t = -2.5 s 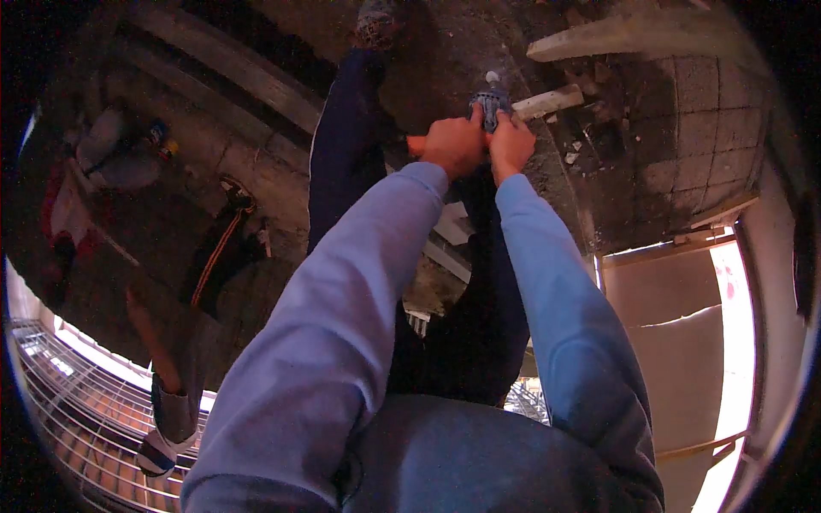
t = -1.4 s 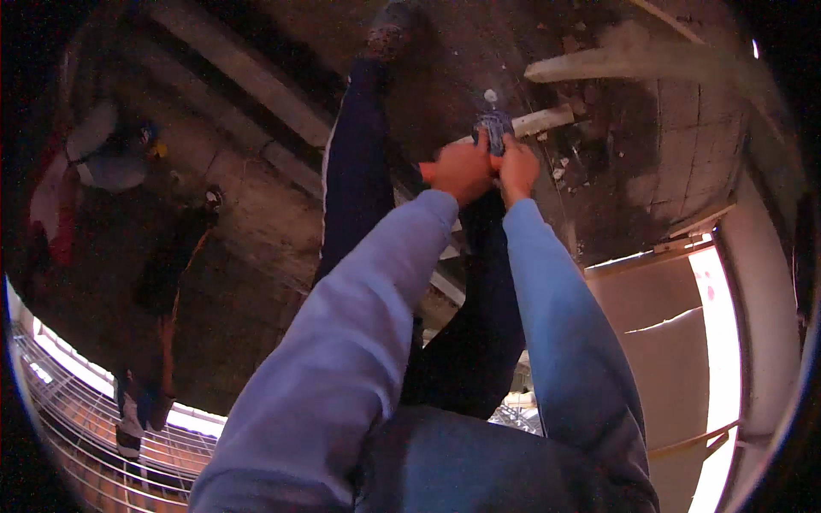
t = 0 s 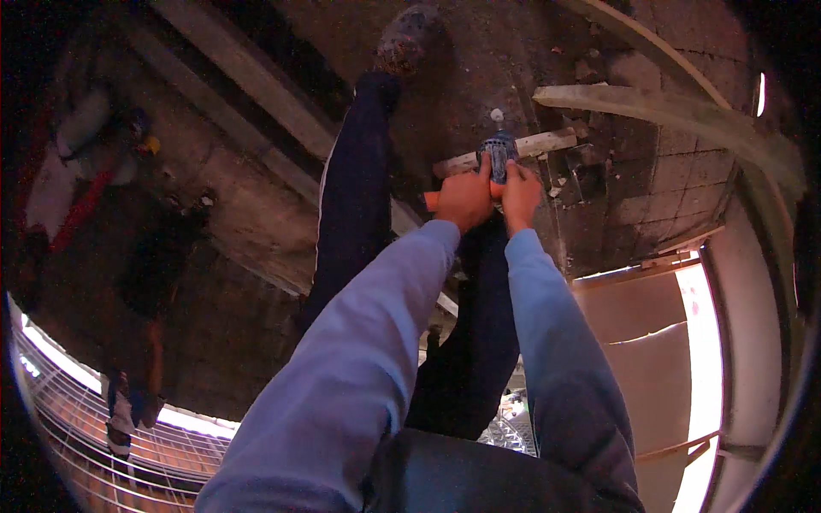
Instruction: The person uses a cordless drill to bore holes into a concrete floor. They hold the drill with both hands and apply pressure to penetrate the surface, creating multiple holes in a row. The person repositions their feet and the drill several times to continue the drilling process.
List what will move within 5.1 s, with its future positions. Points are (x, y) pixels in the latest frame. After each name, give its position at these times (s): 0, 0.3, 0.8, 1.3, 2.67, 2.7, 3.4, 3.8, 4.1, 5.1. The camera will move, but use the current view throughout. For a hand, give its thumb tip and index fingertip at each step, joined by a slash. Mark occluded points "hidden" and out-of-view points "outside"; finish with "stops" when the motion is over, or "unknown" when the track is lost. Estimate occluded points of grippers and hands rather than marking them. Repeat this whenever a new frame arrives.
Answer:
left hand: (485, 197)/(482, 153) (485, 194)/(480, 147) (487, 197)/(481, 151) (486, 215)/(482, 166) (487, 202)/(479, 155) (487, 201)/(479, 155) (484, 200)/(479, 152) (491, 190)/(479, 149) stops

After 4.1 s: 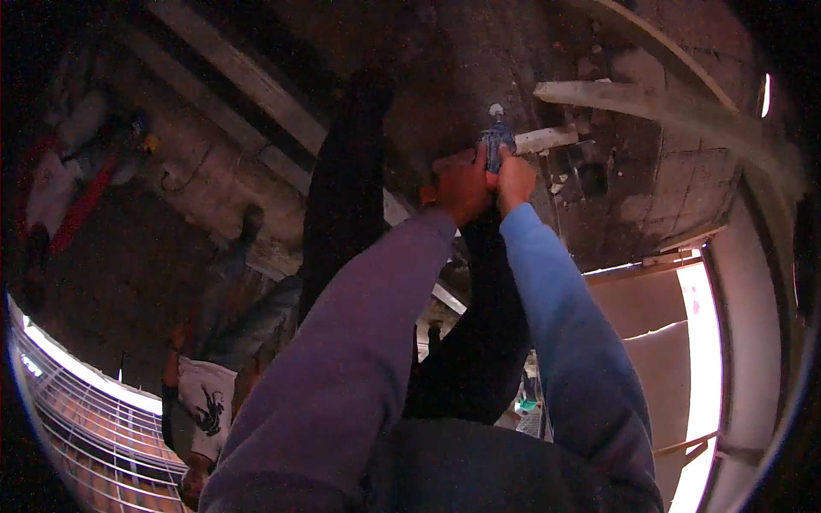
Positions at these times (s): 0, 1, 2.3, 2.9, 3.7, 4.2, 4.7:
blue-gray power drill with orange handle: (494, 149) (491, 150) (489, 185) (484, 249) (517, 216) (381, 377) (321, 433)
left hand: (491, 183)/(478, 143) (486, 185)/(476, 146) (472, 234)/(470, 186) (456, 317)/(447, 265) (311, 392)/(295, 384) (353, 467)/(323, 478) (348, 446)/(308, 441)
right hand: (501, 144)/(507, 162) (500, 147)/(509, 152) (495, 182)/(501, 188) (494, 246)/(510, 235) (531, 236)/(550, 208) (410, 403)/(398, 363) (328, 439)/(341, 410)

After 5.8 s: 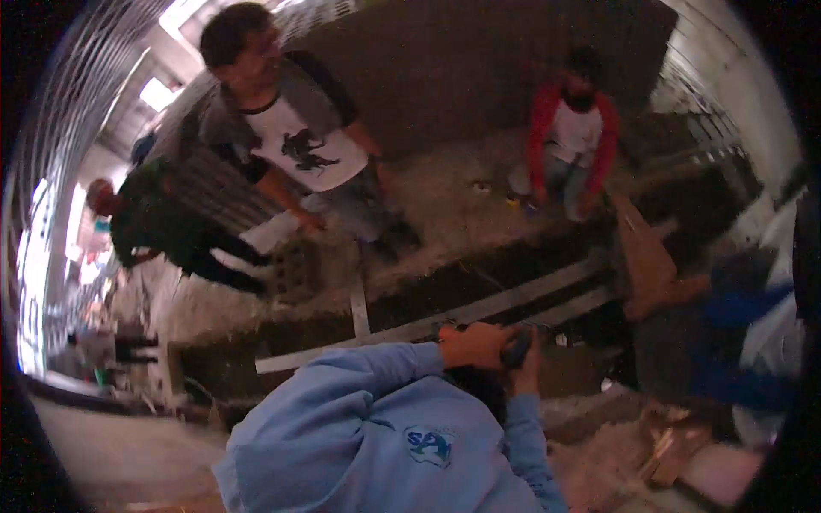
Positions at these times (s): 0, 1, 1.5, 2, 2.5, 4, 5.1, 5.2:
blue-gray power drill with orange handle: (514, 349) (602, 221) (640, 180) (668, 195) (682, 205) (709, 268) (687, 296) (683, 300)
left hand: (506, 360)/(521, 325) (592, 224)/(600, 212) (630, 176)/(640, 171) (659, 182)/(667, 187) (677, 191)/(684, 200) (712, 268)/(705, 259) (691, 301)/(683, 288) (686, 305)/(680, 292)
right hand: (533, 325)/(516, 324) (699, 168)/(692, 165) unknown

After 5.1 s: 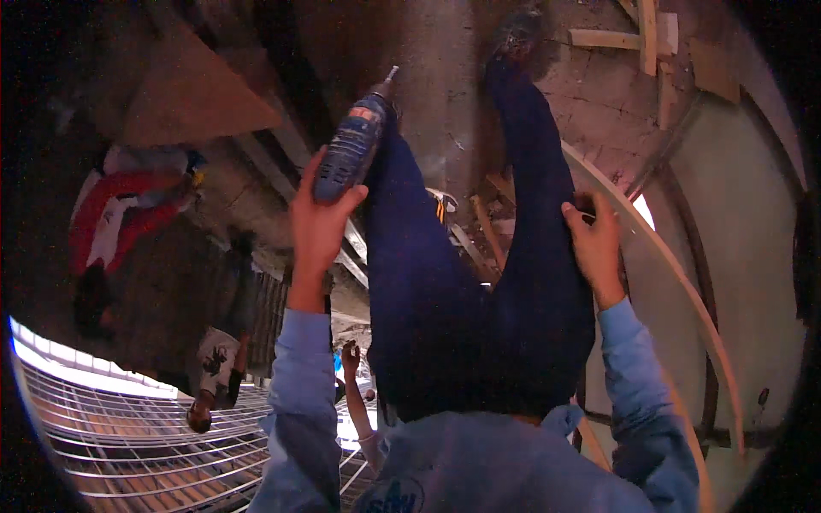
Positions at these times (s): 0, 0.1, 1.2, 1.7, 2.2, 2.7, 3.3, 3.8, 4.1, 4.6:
blue-gray power drill with orange handle: (353, 146) (361, 142) (401, 107) (401, 103) (398, 100) (408, 92) (423, 77) (419, 79) (414, 92) (410, 93)
left hand: (363, 188)/(327, 151) (374, 178)/(338, 141) (414, 129)/(391, 100) (418, 129)/(395, 94) (399, 121)/(399, 96) (405, 109)/(404, 93) (412, 80)/(414, 84) (412, 72)/(415, 81) (425, 99)/(422, 90) (411, 107)/(407, 91)
right hand: (566, 204)/(578, 191) (560, 198)/(573, 185) (547, 200)/(559, 190) (416, 108)/(433, 113) (413, 82)/(424, 104) (425, 74)/(438, 93) (443, 55)/(439, 69) (427, 65)/(426, 81) (427, 73)/(429, 88) (425, 74)/(435, 94)

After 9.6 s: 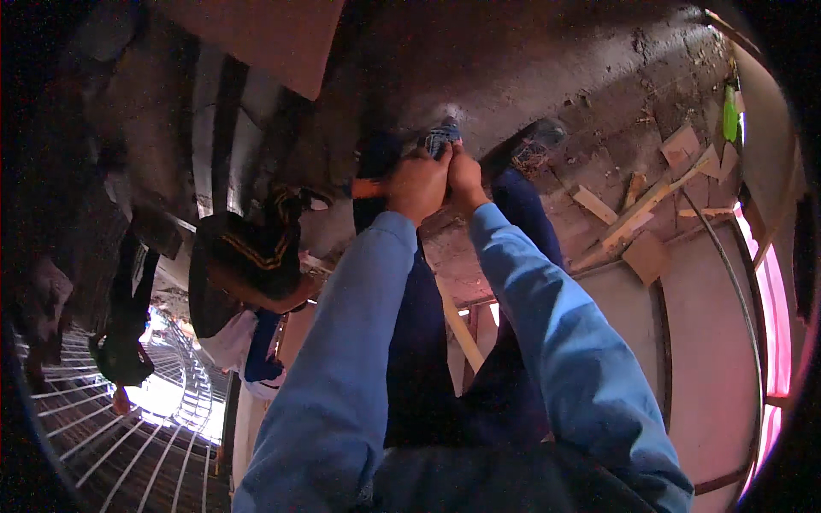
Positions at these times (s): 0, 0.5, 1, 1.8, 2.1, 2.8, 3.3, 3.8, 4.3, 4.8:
left hand: (437, 174)/(445, 148) (436, 174)/(448, 144) (433, 174)/(447, 145) (438, 167)/(447, 143) (432, 177)/(443, 144) (424, 175)/(438, 138) (427, 169)/(442, 139) (425, 170)/(439, 141) (416, 189)/(435, 147) (424, 192)/(438, 146)

